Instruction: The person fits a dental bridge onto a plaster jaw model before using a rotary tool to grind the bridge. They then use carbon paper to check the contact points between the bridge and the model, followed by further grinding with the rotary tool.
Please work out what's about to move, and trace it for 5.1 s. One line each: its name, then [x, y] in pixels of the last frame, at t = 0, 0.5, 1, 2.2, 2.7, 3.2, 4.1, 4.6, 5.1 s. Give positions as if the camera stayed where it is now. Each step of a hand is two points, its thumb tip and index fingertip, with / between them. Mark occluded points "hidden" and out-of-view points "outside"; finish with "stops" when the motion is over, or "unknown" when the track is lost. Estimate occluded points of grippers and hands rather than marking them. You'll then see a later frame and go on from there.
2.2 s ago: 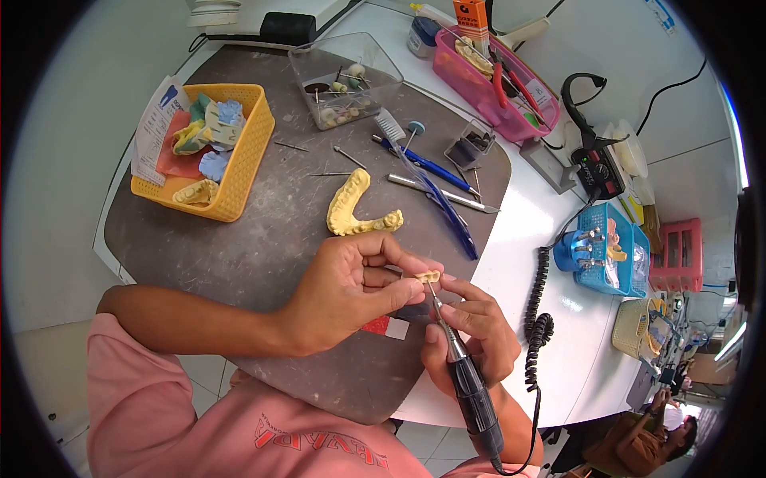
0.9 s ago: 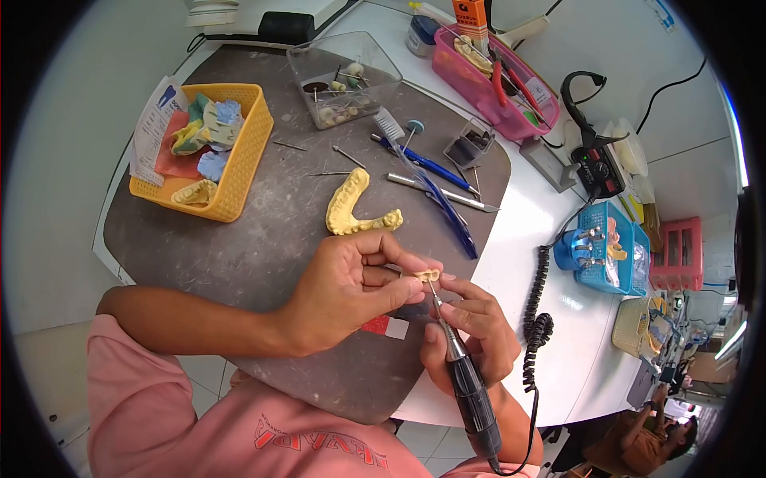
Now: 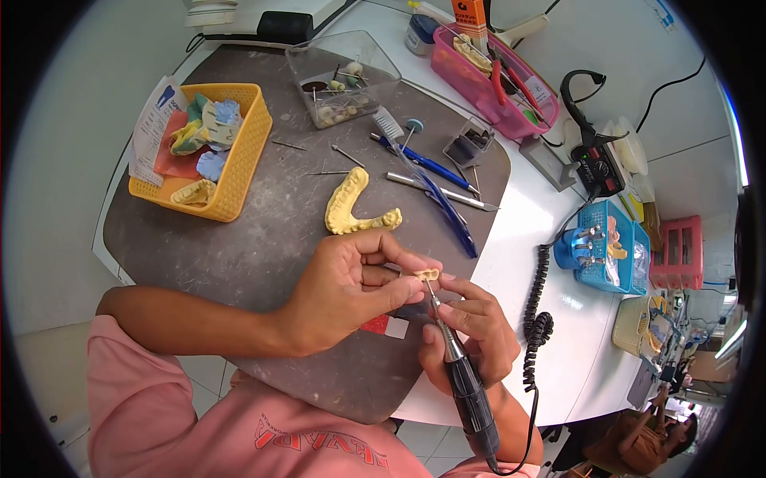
small ivory dental bridge: [426, 274] [427, 274] [431, 284] [362, 130] [367, 132] [388, 162] [404, 172] stops
yellow horseshoe plaster jaw model: [351, 210] [351, 210] [351, 210] [351, 210] [393, 190] [410, 183] [405, 191] [404, 183] [409, 182]
black rotary tool: [466, 385] [467, 385] [585, 307] [517, 245] stops
left hand: [413, 282]/[419, 266] [413, 282]/[419, 264] [415, 278]/[427, 266] [366, 127]/[373, 122] [361, 129]/[378, 111] [386, 166]/[392, 143] [394, 189]/[400, 162] [391, 186]/[388, 156] [390, 190]/[388, 159]
right hand: [429, 318]/[446, 306] [430, 318]/[448, 306] [532, 271]/[524, 298] [400, 251]/[414, 209] [408, 169]/[421, 146] [428, 163]/[440, 141] [415, 171]/[428, 149] [405, 186]/[420, 142] [407, 193]/[422, 139]

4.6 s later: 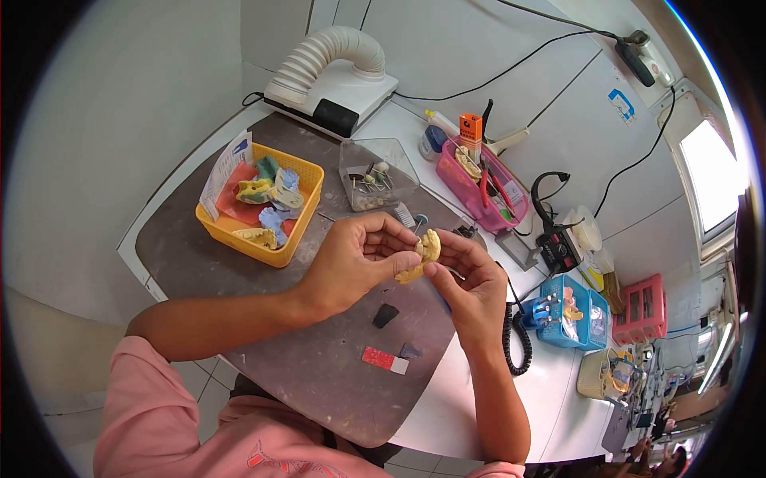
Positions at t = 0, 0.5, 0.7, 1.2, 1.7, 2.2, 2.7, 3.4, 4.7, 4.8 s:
small ivory dental bridge: [420, 249] [422, 250] [421, 251] [423, 252] [424, 252] [419, 269] [420, 276] stops
yellow horseshoe plaster jaw model: [423, 258] [425, 258] [425, 259] [426, 260] [422, 260] [419, 278] [422, 281] [422, 282] stops
left hand: [417, 259]/[415, 240] [416, 261]/[415, 242] [416, 261]/[415, 243] [417, 259]/[418, 240] [415, 258]/[415, 242] [412, 268]/[415, 261] [416, 278]/[417, 274] [414, 277]/[417, 273] [414, 285]/[414, 277] unknown
right hand: [426, 259]/[435, 233] [426, 264]/[436, 232] [426, 265]/[437, 232] [427, 266]/[438, 233] [428, 264]/[437, 237] [405, 301]/[434, 263] [405, 309]/[433, 271] [404, 310]/[433, 270] [401, 315]/[433, 269] [400, 316]/[433, 270]

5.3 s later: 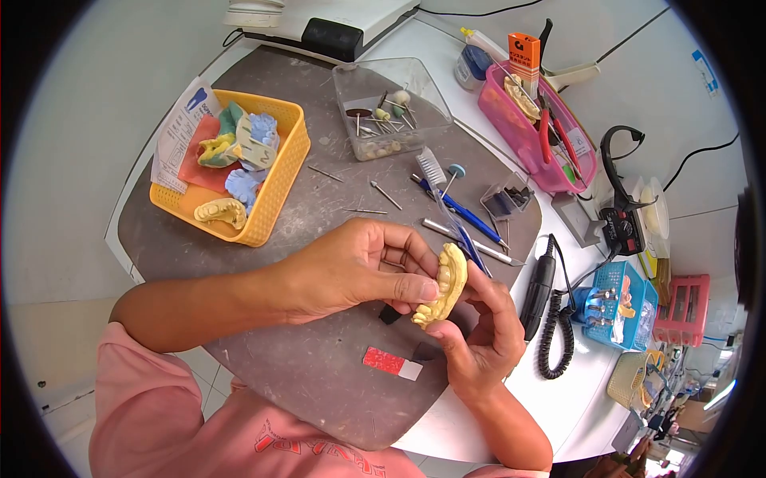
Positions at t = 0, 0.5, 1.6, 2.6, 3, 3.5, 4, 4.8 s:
small ivory dental bridge: [444, 280] [442, 279] [443, 284] [436, 278] [441, 279] [442, 273] [435, 279] [426, 286]
yellow horseshoe plaster jaw model: [448, 286] [445, 285] [449, 289] [429, 279] [432, 281] [426, 275] [438, 280] [424, 285]
black carbon paper piece: [390, 313] [390, 313] [390, 313] [390, 313] [410, 316] [434, 319] [458, 321] [439, 335]
left hand: [433, 290]/[433, 275] [433, 288]/[434, 273] [431, 298]/[435, 280] [432, 305]/[434, 264] [422, 295]/[432, 267] [416, 285]/[435, 259] [412, 291]/[433, 281] [411, 285]/[422, 273]
right hand: [412, 326]/[466, 259] [409, 328]/[466, 259] [405, 326]/[465, 273] [425, 293]/[474, 245] [426, 307]/[450, 287] [407, 318]/[412, 299] [467, 312]/[471, 305] [458, 344]/[459, 329]

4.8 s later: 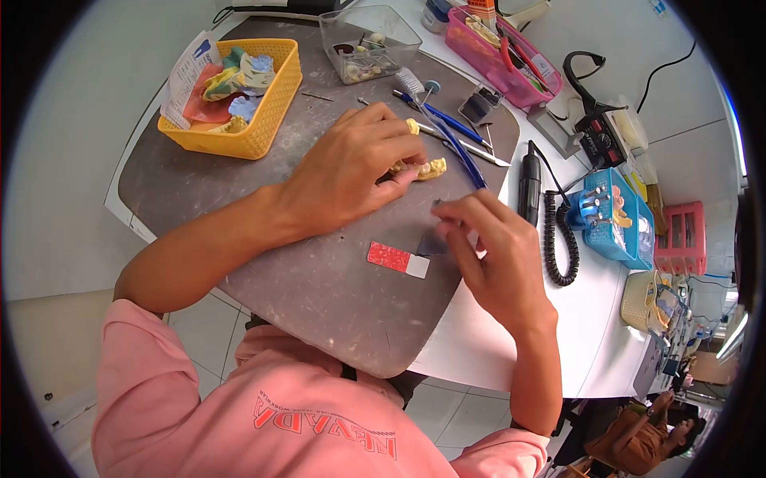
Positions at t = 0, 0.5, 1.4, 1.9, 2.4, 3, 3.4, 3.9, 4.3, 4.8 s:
dark blue carbon paper piece: [431, 244] [443, 210] [429, 201] [422, 195] stops
right hand: [460, 220]/[458, 200] [458, 225]/[462, 220] [440, 198]/[438, 191] [435, 189]/[444, 182] [429, 186]/[445, 178] [432, 186]/[446, 175] [429, 181]/[446, 174] [438, 181]/[448, 178] [426, 178]/[445, 175] [425, 177]/[443, 174]

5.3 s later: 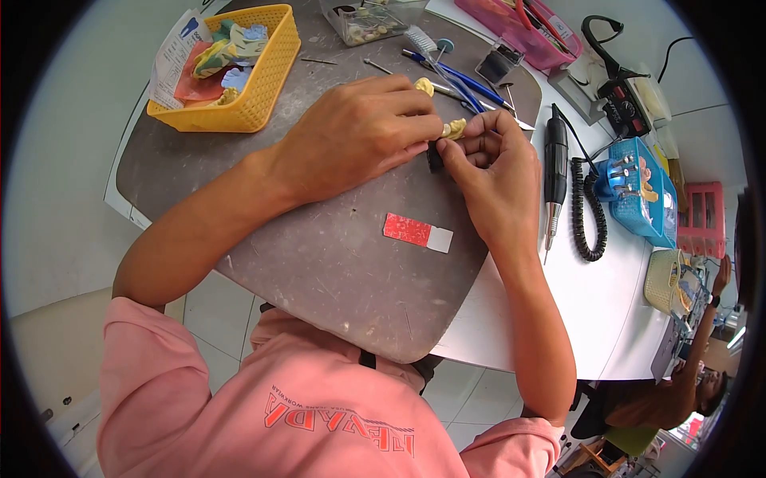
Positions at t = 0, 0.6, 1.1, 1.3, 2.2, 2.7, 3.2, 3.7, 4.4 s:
small ivory dental bridge: [445, 129] [443, 129] [443, 130] [442, 129] [444, 128] [452, 134] [461, 141] [472, 150] [456, 171]
yellow horseshoe plaster jaw model: [449, 125] [448, 125] [445, 127] [445, 126] [445, 125] [449, 127] [447, 129] [412, 95] [412, 95]
black rotary tool: [555, 171] [555, 171] [555, 171] [555, 171] [555, 171] [556, 169] [561, 163] [642, 228] [542, 270]
dark blue carbon paper piece: [436, 158] [436, 158] [435, 159] [436, 158] [451, 186] [451, 186] [451, 186] hidden hidden
left hand: [417, 144]/[426, 129] [415, 142]/[425, 126] [420, 136]/[427, 120] [420, 136]/[425, 120] [432, 136]/[438, 115] [433, 136]/[446, 115] [427, 135]/[450, 116] [468, 147]/[483, 139] [453, 185]/[454, 161]
right hand: [446, 142]/[464, 136] [447, 142]/[464, 133] [446, 143]/[462, 134] [450, 144]/[464, 134] [506, 158]/[510, 156] [541, 198]/[564, 224] [552, 193]/[563, 221] [583, 190]/[568, 198] [470, 216]/[514, 199]

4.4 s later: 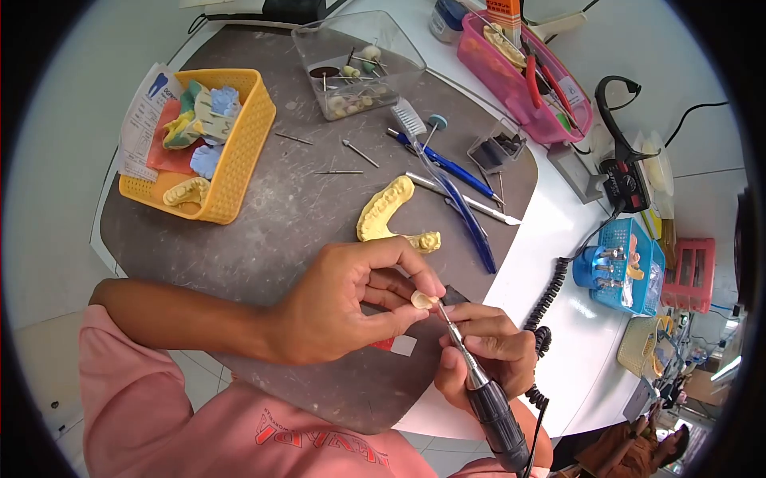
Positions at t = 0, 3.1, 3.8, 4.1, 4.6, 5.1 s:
small ivory dental bridge: [424, 300] hidden [415, 313] [412, 311] [387, 198] [402, 190]
black rotary tool: [488, 400] [473, 411] [474, 412] [540, 390] [555, 257] [529, 258]
right hand: [430, 344]/[476, 337] [412, 352]/[455, 349] [415, 353]/[457, 349] [496, 329]/[505, 331] [532, 275]/[548, 254] [510, 284]/[547, 255]

